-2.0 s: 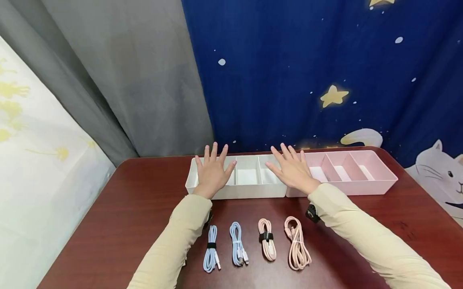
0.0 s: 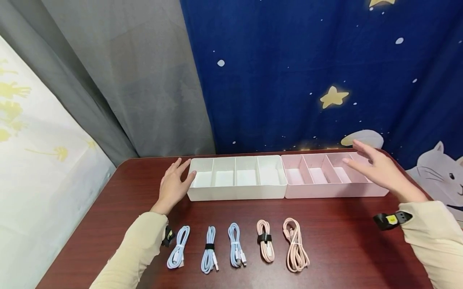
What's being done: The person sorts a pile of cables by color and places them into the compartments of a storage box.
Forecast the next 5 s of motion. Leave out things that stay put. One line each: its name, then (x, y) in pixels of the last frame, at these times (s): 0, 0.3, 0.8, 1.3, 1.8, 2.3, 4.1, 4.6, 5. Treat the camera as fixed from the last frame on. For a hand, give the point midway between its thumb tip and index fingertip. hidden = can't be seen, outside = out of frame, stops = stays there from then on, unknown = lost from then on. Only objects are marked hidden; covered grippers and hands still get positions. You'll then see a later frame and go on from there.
left hand: (187, 166) (183, 167) (180, 168) (179, 171) (179, 173) (181, 173) stops
right hand: (346, 150) (361, 153) (371, 157) (380, 159) (387, 165) (384, 169) unknown

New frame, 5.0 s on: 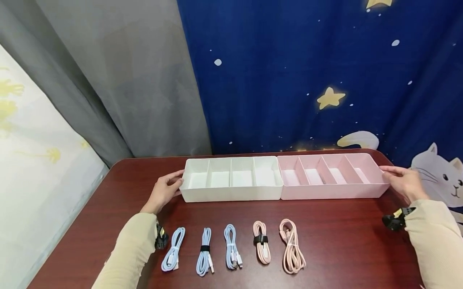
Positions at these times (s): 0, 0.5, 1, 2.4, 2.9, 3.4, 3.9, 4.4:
white divided storage box: (231, 179) (224, 181) (214, 185) (200, 189) (197, 189) stops
pink divided storage box: (329, 176) (325, 177) (316, 179) (305, 183) stops
left hand: (178, 176) (170, 179) (159, 183) (145, 186) (142, 187) stops

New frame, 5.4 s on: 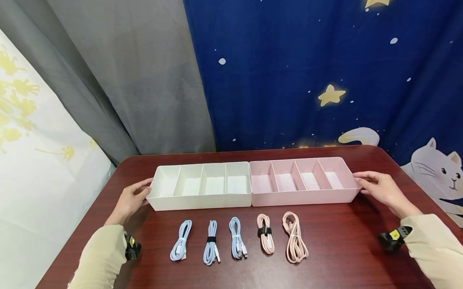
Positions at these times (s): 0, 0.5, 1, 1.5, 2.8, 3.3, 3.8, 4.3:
right hand: (353, 177) (355, 182) (329, 198) (311, 212) (296, 222) (293, 223) (289, 226) (289, 228)

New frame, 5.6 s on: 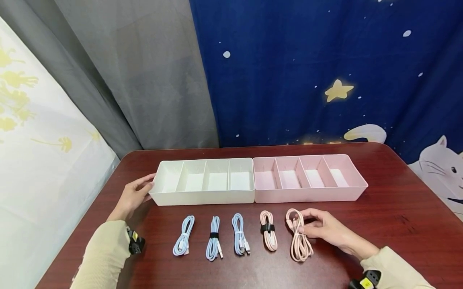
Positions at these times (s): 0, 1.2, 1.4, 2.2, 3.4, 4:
large pink cable bundle with white tie: (299, 234) (300, 234) (300, 234) (303, 232) (305, 208) (305, 193)
right hand: (294, 225) (296, 224) (296, 224) (298, 220) (300, 196) (299, 181)

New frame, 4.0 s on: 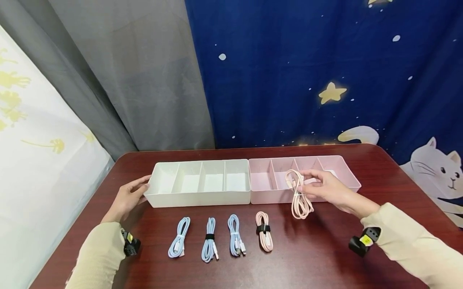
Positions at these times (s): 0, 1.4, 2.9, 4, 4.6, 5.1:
large pink cable bundle with white tie: (300, 193) (296, 171) (282, 174) stops
right hand: (294, 182) (291, 162) (278, 166) (275, 169) stops

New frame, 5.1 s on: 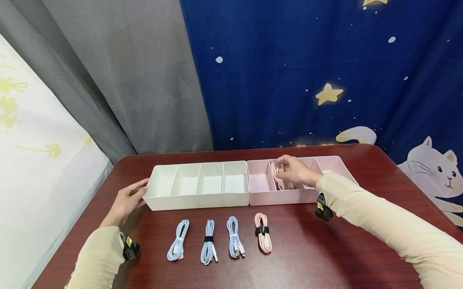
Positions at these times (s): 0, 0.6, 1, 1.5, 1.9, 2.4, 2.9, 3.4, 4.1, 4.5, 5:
right hand: (273, 169) (279, 163) (279, 166) (279, 168) (274, 178) (269, 194) (266, 207) (263, 216) (262, 217) (260, 218) (259, 220)

